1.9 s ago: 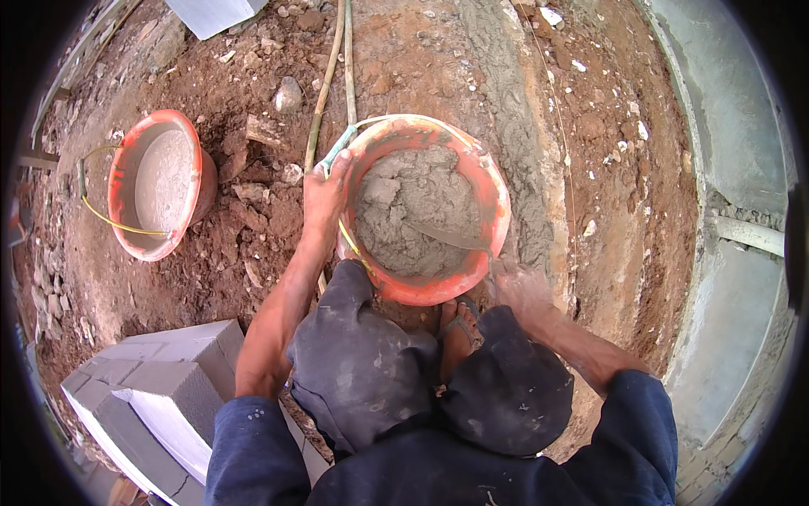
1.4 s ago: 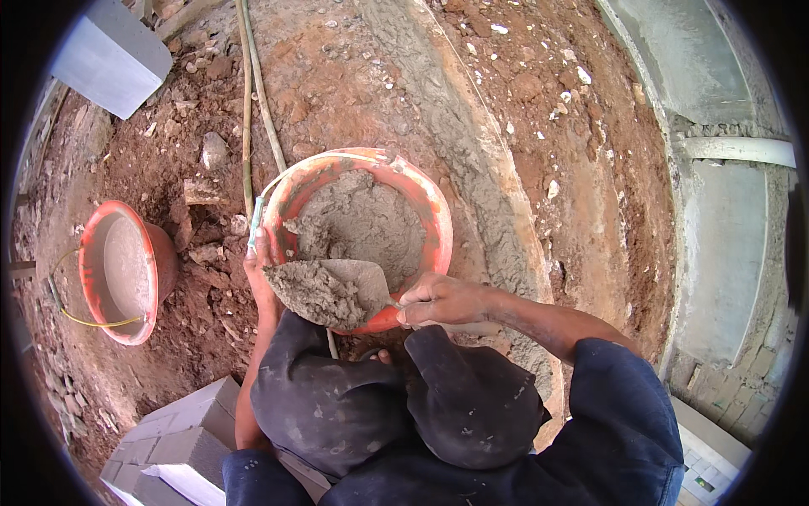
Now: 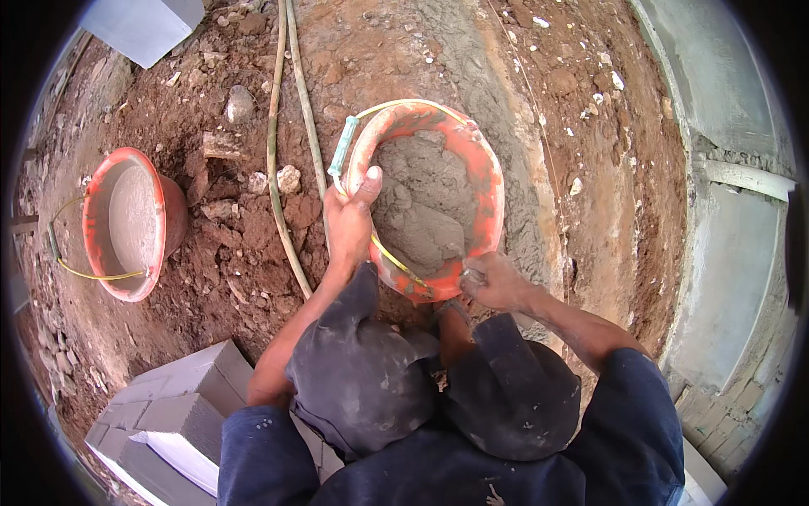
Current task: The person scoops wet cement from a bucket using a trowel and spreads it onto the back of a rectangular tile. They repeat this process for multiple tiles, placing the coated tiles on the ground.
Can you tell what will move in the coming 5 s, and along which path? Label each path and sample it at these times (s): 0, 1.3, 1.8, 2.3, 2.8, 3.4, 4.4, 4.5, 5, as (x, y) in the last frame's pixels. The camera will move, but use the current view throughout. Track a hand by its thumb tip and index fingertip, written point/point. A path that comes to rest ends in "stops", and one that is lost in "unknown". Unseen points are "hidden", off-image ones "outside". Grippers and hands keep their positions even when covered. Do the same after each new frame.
orange bucket of thick grey mortar: (423, 202) (392, 199) (431, 203) (380, 202) (351, 203) (386, 197) (399, 197) (396, 208) (387, 194)
trowel with wooden handle: (453, 262) (486, 242) (460, 259) (407, 267) (542, 331) (454, 218) (418, 218) (416, 227) (222, 180)
left hand: (378, 169)/(371, 160) (329, 182)/(319, 173) (398, 175)/(380, 167) (309, 185)/(310, 181) (277, 190)/(283, 192) (305, 189)/(304, 185) (319, 195)/(314, 181) (316, 200)/(311, 188) (411, 261)/(355, 217)
right hand: (467, 280)/(473, 283) (508, 287)/(515, 276) (489, 288)/(493, 282) (486, 310)/(486, 314) (522, 314)/(527, 314) (502, 288)/(505, 271) (432, 249)/(429, 231) (427, 250)/(427, 235) (420, 179)/(393, 194)

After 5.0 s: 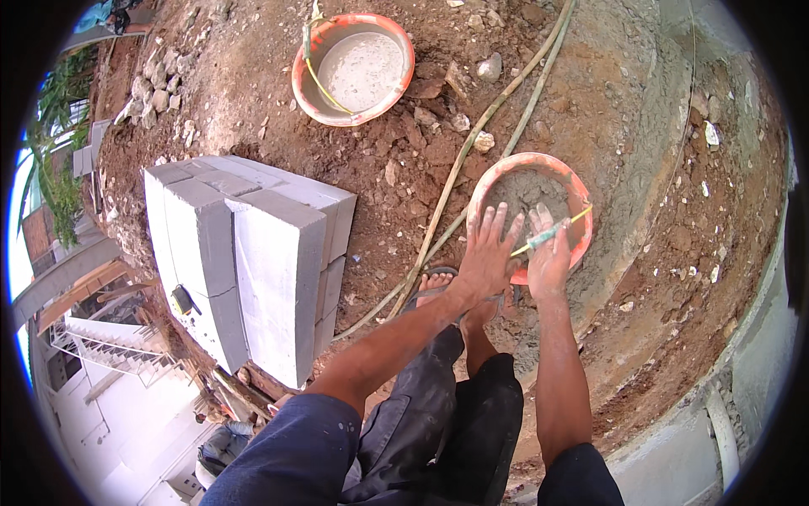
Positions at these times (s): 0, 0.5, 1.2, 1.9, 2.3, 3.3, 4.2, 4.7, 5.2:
orange bucket of thick grey mortar: (531, 213) (531, 220) (467, 42) outside outside outside stops
trowel with wooden handle: (446, 110) outside outside outside outside outside outside (385, 76) (338, 23)
left hand: (515, 259)/(512, 213) (383, 362)/(377, 316) (353, 283)/(357, 263) (344, 220)/(347, 227) (357, 222)/(366, 217) (387, 213)/(390, 216) (371, 118)/(371, 117) (320, 192)/(325, 193) (287, 191)/(299, 201)
right hand: (556, 227)/(536, 218) (573, 265)/(560, 273) (581, 20)/(576, 35) outside outside outside (436, 10)/(462, 9) (405, 86)/(426, 82) (364, 39)/(393, 36)

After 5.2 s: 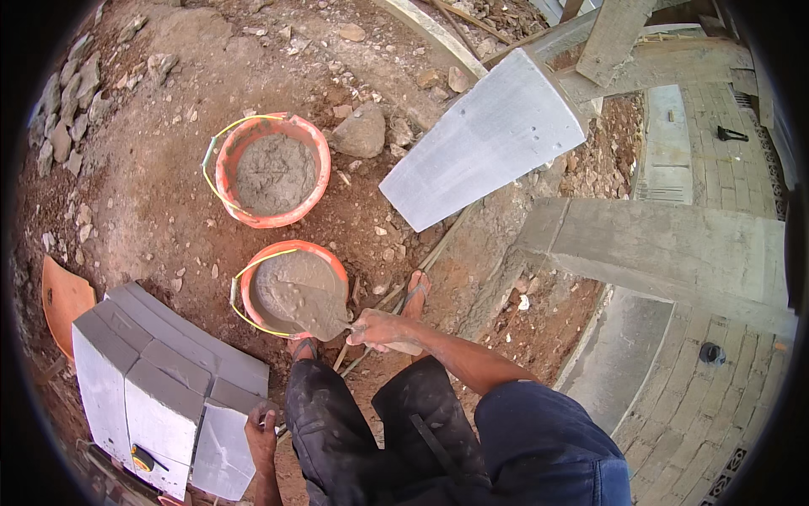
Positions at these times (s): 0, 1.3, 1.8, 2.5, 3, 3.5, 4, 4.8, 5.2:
trowel with wooden handle: (335, 319) (554, 103) (564, 121) (372, 283) (303, 300) stops
large light grey rectangular block: (483, 139) (483, 139) (483, 139) (483, 139) (483, 139) (483, 139) (483, 139) (500, 157) (511, 157)
left hand: (272, 412)/(266, 406) (342, 422)/(330, 423) (339, 423)/(329, 422) (341, 427)/(333, 429) (336, 423)/(329, 420) (436, 265)/(433, 281) (438, 218)/(433, 212) (445, 155)/(445, 134) (427, 151)/(430, 136)
right hand: (350, 339)/(368, 341) (578, 130)/(581, 134) (567, 174)/(577, 169) (403, 326)/(409, 313) (413, 303)/(412, 288) (477, 240)/(480, 241) (484, 211)/(504, 185) (488, 240)/(491, 223) (466, 223)/(471, 214)

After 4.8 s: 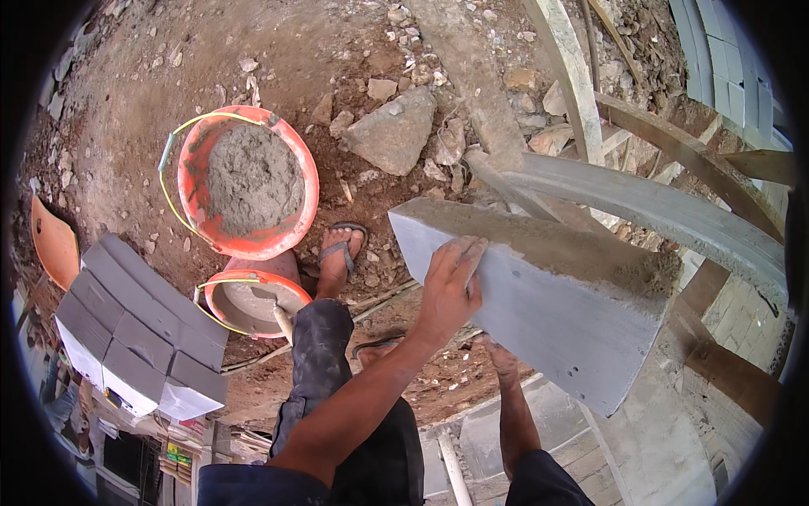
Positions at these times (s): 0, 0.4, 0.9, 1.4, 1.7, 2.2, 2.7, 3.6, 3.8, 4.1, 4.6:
large light grey rectangular block: (537, 291) (552, 298) (435, 274) (458, 392) (494, 427) (493, 440) (493, 410) (493, 383) (494, 381) (498, 372) (500, 366)
left hand: (468, 268)/(484, 242) (451, 244)/(464, 225) (383, 250)/(391, 237) (387, 366)/(382, 357) (396, 394)/(401, 395) (432, 412)/(435, 405) (443, 380)/(436, 357) (443, 374)/(437, 354) (445, 376)/(437, 358) (453, 374)/(443, 358) (465, 384)/(469, 364)
right hand: (475, 336)/(492, 317) (462, 315)/(476, 297) (414, 338)/(489, 321) (424, 429)/(475, 402) (433, 449)/(475, 427) (448, 462)/(478, 455) (457, 435)/(481, 431) (463, 398)/(483, 395) (465, 393)/(486, 391) (469, 381)/(487, 379) (469, 371)/(486, 372)

